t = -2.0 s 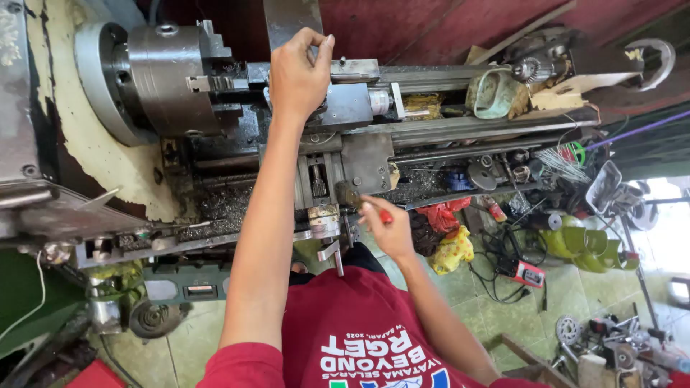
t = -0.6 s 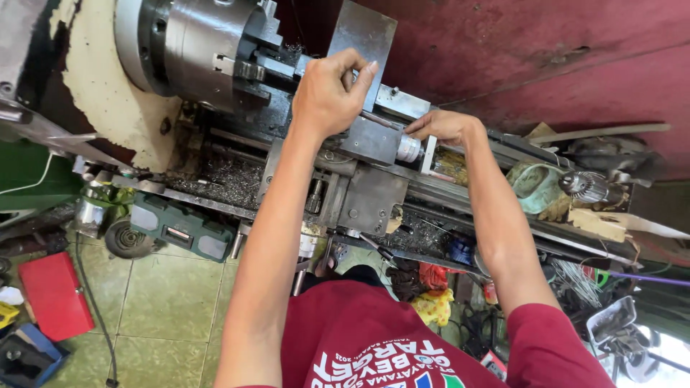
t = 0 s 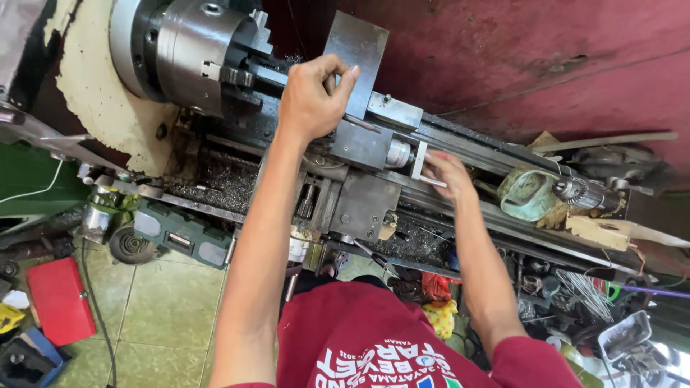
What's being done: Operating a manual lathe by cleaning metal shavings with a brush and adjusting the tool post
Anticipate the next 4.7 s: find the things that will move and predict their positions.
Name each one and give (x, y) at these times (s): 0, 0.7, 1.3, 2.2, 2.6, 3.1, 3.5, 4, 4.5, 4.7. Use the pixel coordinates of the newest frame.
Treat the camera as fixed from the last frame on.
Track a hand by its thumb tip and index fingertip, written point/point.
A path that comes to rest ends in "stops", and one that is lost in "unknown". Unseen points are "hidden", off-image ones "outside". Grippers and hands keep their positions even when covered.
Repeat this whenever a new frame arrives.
small brush with red-tipped handle: hidden (441, 168) (450, 173) (452, 138) (412, 121) (470, 145) (404, 120) (499, 140) (448, 123) (485, 128)
right hand: (421, 156)/(417, 156) (430, 170)/(430, 165) (440, 175)/(435, 175) (455, 135)/(450, 137) (413, 122)/(407, 119) (473, 144)/(466, 143) (405, 120)/(399, 115) (490, 139)/(491, 147) (451, 119)/(445, 124) (487, 128)/(489, 138)

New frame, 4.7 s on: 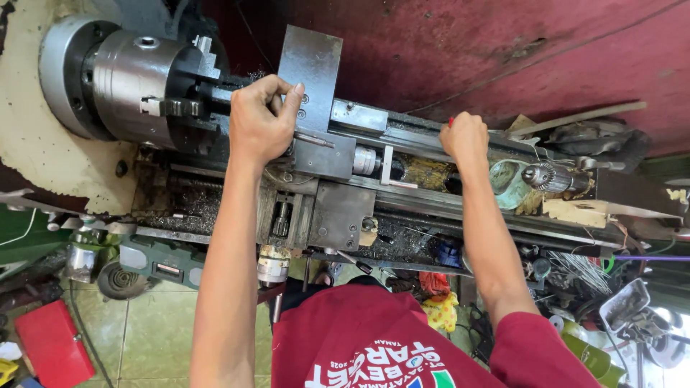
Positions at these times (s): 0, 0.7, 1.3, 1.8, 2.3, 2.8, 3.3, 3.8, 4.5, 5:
small brush with red-tipped handle: (451, 125) (415, 129) (421, 115) (461, 145) (452, 140) (442, 135) (433, 129) (411, 123) (439, 126) (418, 124)
right hand: (452, 124)/(455, 134) (412, 125)/(406, 129) (419, 118)/(418, 111) (461, 142)/(461, 144) (476, 131)/(482, 129) (476, 133)/(485, 127) (440, 121)/(435, 125) (406, 116)/(403, 122) (444, 117)/(444, 120) (421, 119)/(419, 122)

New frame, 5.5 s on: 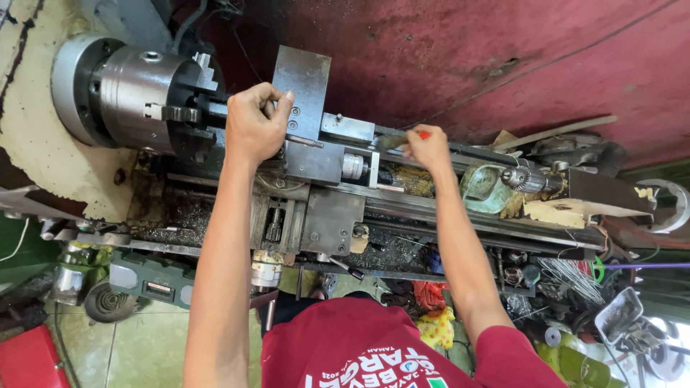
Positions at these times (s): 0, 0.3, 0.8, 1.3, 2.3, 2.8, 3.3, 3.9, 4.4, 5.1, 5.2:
small brush with red-tipped handle: (403, 138) (425, 142) (430, 147) (435, 152) (444, 180) (425, 191) (418, 179) (403, 167) (425, 187) (445, 192) (414, 187)
right hand: (407, 137)/(401, 140) (428, 142)/(431, 145) (440, 143)/(442, 141) (428, 150)/(433, 150) (442, 183)/(440, 183) (429, 178)/(427, 183) (419, 176)/(419, 178) (408, 167)/(406, 169) (426, 183)/(426, 183) (440, 194)/(442, 191) (406, 191)/(408, 187)

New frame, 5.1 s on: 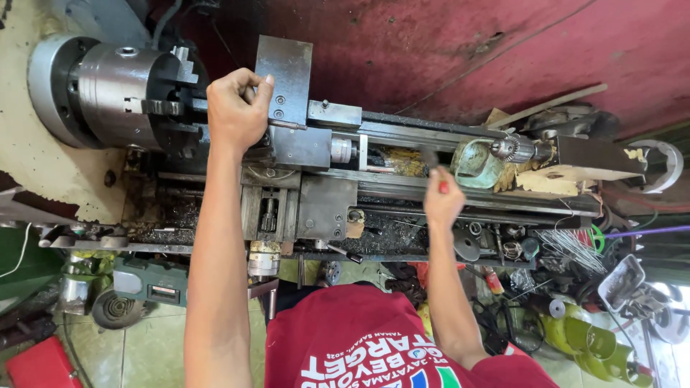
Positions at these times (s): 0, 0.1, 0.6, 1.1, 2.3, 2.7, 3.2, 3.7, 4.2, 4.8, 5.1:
small brush with red-tipped handle: (436, 170) (404, 168) (432, 172) (390, 155) (389, 144) (366, 132) (411, 149) (387, 149) (405, 134) (396, 144) (433, 154)
right hand: (430, 172)/(432, 169) (396, 172)/(398, 168) (428, 174)/(433, 170) (387, 149)/(384, 157) (383, 143)/(383, 152) (352, 135)/(354, 142) (411, 145)/(409, 151) (384, 146)/(383, 153) (400, 137)/(413, 148) (389, 140)/(393, 153) (429, 158)/(436, 170)

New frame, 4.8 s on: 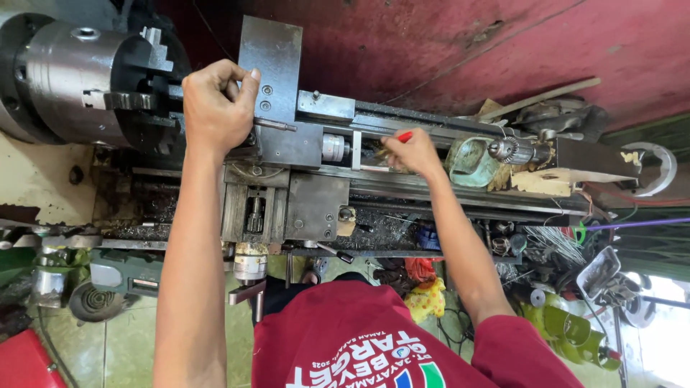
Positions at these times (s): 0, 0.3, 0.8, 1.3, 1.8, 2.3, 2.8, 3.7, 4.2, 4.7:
small brush with red-tipped handle: (391, 145) (429, 156) (377, 153) (381, 151) (394, 153) (416, 239) (381, 216) (386, 220) (409, 225) (411, 244)
right hand: (384, 140)/(387, 154) (424, 160)/(432, 173) (363, 150)/(360, 158) (370, 148)/(375, 161) (389, 144)/(382, 150) (423, 243)/(415, 235) (385, 221)/(378, 212) (397, 230)/(393, 224) (414, 229)/(411, 223) (416, 242)/(409, 243)

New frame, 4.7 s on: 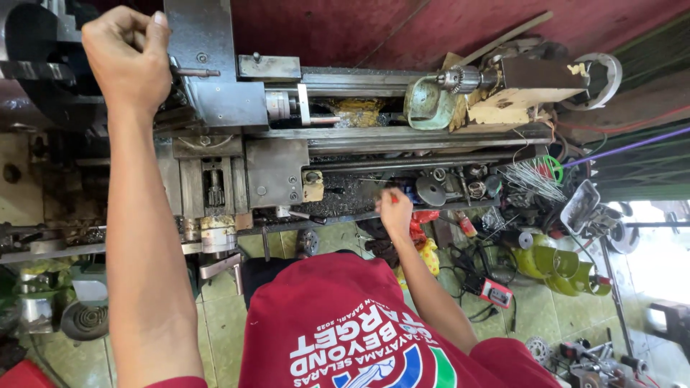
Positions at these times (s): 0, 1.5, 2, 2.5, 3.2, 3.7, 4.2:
small brush with red-tipped handle: (382, 195) (370, 186) (362, 190) (365, 189) (348, 191) (349, 177) (360, 179)
right hand: (385, 192)/(379, 195) (376, 186)/(372, 184) (375, 190)/(371, 188) (371, 192)/(366, 187) (349, 188)/(343, 193) (354, 182)/(349, 176) (363, 180)/(361, 173)

